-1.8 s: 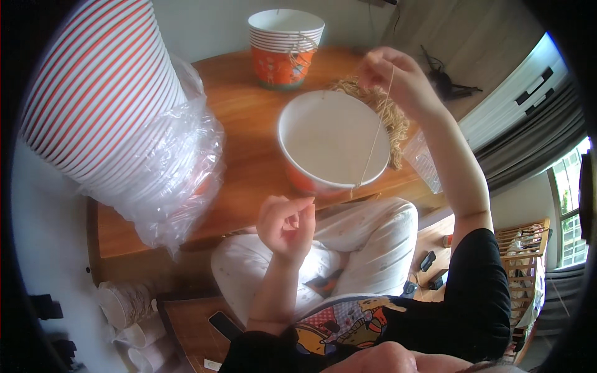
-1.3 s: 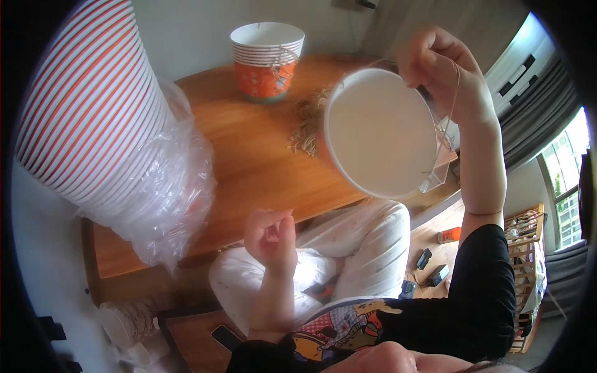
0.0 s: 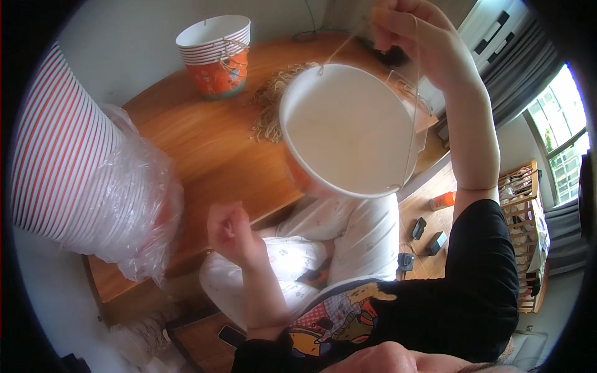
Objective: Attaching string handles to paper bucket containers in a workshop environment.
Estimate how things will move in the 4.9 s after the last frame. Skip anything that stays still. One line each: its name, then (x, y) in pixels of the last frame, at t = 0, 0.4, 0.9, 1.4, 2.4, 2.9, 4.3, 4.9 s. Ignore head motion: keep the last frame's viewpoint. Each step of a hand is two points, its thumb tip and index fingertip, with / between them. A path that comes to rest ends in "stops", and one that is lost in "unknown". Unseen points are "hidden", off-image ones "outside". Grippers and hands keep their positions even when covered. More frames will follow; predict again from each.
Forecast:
orange and white paper bucket: (346, 133) (334, 114) (347, 162) (317, 156) (286, 141) (298, 150) (230, 6) outside
piece of twine: (417, 61) (397, 59) (425, 89) (440, 126) (338, 186) hidden (260, 23) hidden
left hand: (237, 209)/(235, 208) (300, 211)/(230, 174) (341, 212)/(279, 165) (307, 224)/(263, 189) (305, 211)/(223, 177) (309, 207)/(224, 181) (267, 194)/(272, 191) (271, 191)/(275, 191)
right hand: (392, 18)/(386, 24) (374, 14)/(374, 23) (382, 54)/(379, 57) (442, 96)/(405, 85) (358, 187)/(351, 172) (370, 116)/(345, 96) (269, 2)/(271, 7) outside

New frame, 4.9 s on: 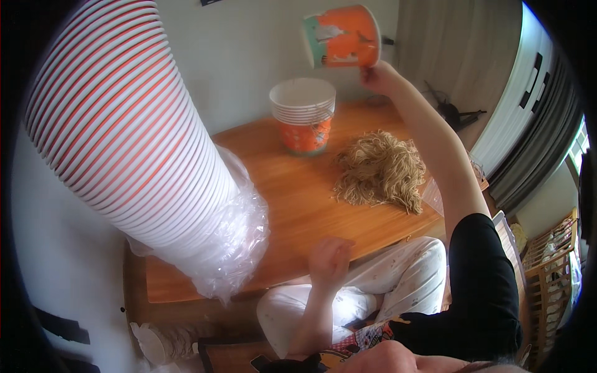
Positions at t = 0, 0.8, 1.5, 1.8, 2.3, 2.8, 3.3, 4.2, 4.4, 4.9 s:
orange and white paper bucket: (342, 38) (310, 75) (303, 93) (301, 92) (301, 94) (297, 96) (298, 94) stops
left hand: (345, 244)/(348, 245) (351, 244)/(351, 245) (354, 244)/(353, 245) (353, 245)/(353, 246) (354, 244)/(353, 245) (353, 244)/(355, 245) (355, 243)/(356, 244) (360, 236)/(359, 233) stops
right hand: (362, 60)/(363, 63) (341, 67)/(344, 74) (323, 82)/(325, 78) (326, 79)/(319, 76) (326, 84)/(319, 80) (277, 107)/(288, 76) (277, 106)/(287, 83) unknown

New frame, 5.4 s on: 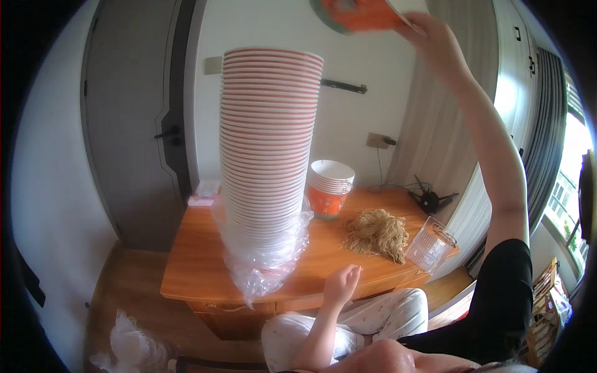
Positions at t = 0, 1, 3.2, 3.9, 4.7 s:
orange and white paper bucket: (359, 13) (331, 242) (347, 244) stops
left hand: (360, 269)/(359, 269) (353, 278)/(306, 256) (353, 304)/(337, 301) (374, 286)/(371, 287) (370, 287)/(369, 289)
right hand: (396, 26)/(395, 24) (405, 245)/(406, 226) unknown

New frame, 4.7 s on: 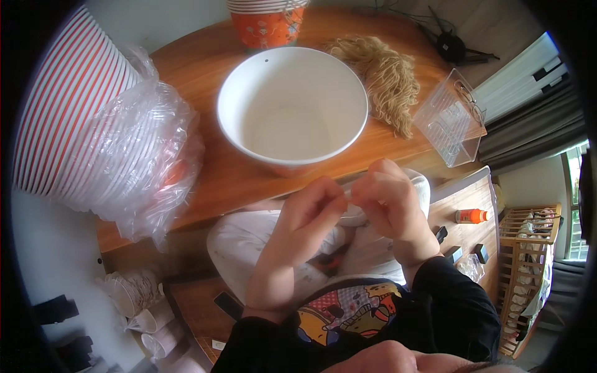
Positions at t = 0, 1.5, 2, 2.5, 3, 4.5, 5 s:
orange and white paper bucket: (293, 109) (315, 120) (315, 118) (309, 123) stops
piece of twine: (349, 195) (336, 214) (337, 211) (332, 215) (338, 214) (326, 195) (314, 196)
left hand: (343, 201)/(340, 204) (314, 192)/(308, 202) (314, 184)/(309, 190) (324, 188)/(315, 190) (329, 192)/(318, 190) (328, 209)/(332, 196) (311, 209)/(312, 198)
right hand: (353, 199)/(359, 193) (345, 180)/(345, 166) (347, 186)/(331, 161) (340, 189)/(320, 171) (345, 195)/(337, 174) (339, 260)/(340, 252) (310, 238)/(316, 211)

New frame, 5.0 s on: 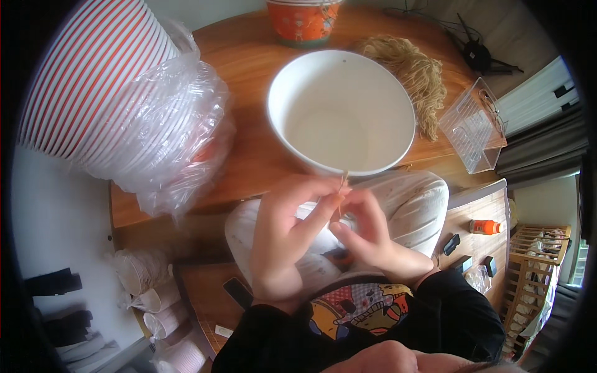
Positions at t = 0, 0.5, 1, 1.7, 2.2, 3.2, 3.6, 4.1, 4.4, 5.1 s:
left hand: (340, 197)/(341, 187) (347, 204)/(351, 192) (348, 202)/(352, 191) (350, 205)/(352, 191) (341, 206)/(343, 194) (332, 207)/(331, 196) (332, 206)/(331, 195) (334, 198)/(327, 194) stops
right hand: (333, 227)/(341, 201) (342, 251)/(341, 234) (360, 211)/(381, 204) (359, 208)/(366, 206) (347, 214)/(363, 214) (338, 219)/(356, 199) (337, 212)/(353, 205) (340, 205)/(346, 197) (338, 205)/(343, 197) (339, 203)/(349, 196)

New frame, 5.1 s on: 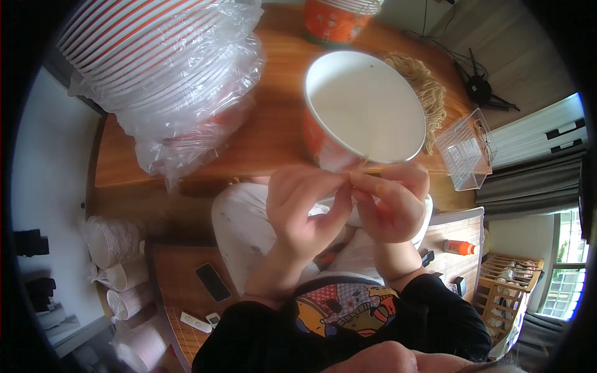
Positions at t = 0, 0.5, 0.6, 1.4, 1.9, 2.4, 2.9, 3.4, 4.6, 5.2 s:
piece of twine: (361, 168) (364, 167) (363, 169) (363, 172) (361, 170) (361, 168) (360, 170) (362, 173) (354, 179) (356, 183)
left hand: (342, 185)/(341, 180) (341, 196)/(346, 182) (339, 198)/(346, 183) (339, 192)/(347, 179) (345, 194)/(348, 182) (343, 191)/(347, 184) (345, 190)/(347, 183) (349, 187)/(349, 175) (346, 186)/(347, 176) (352, 197)/(348, 185)
right hand: (348, 188)/(365, 180) (365, 181)/(379, 186) (362, 184)/(381, 194) (357, 188)/(378, 207) (357, 192)/(367, 190) (359, 189)/(364, 173) (363, 188)/(380, 173) (371, 183)/(401, 167) (354, 191)/(382, 173) (363, 198)/(395, 176)

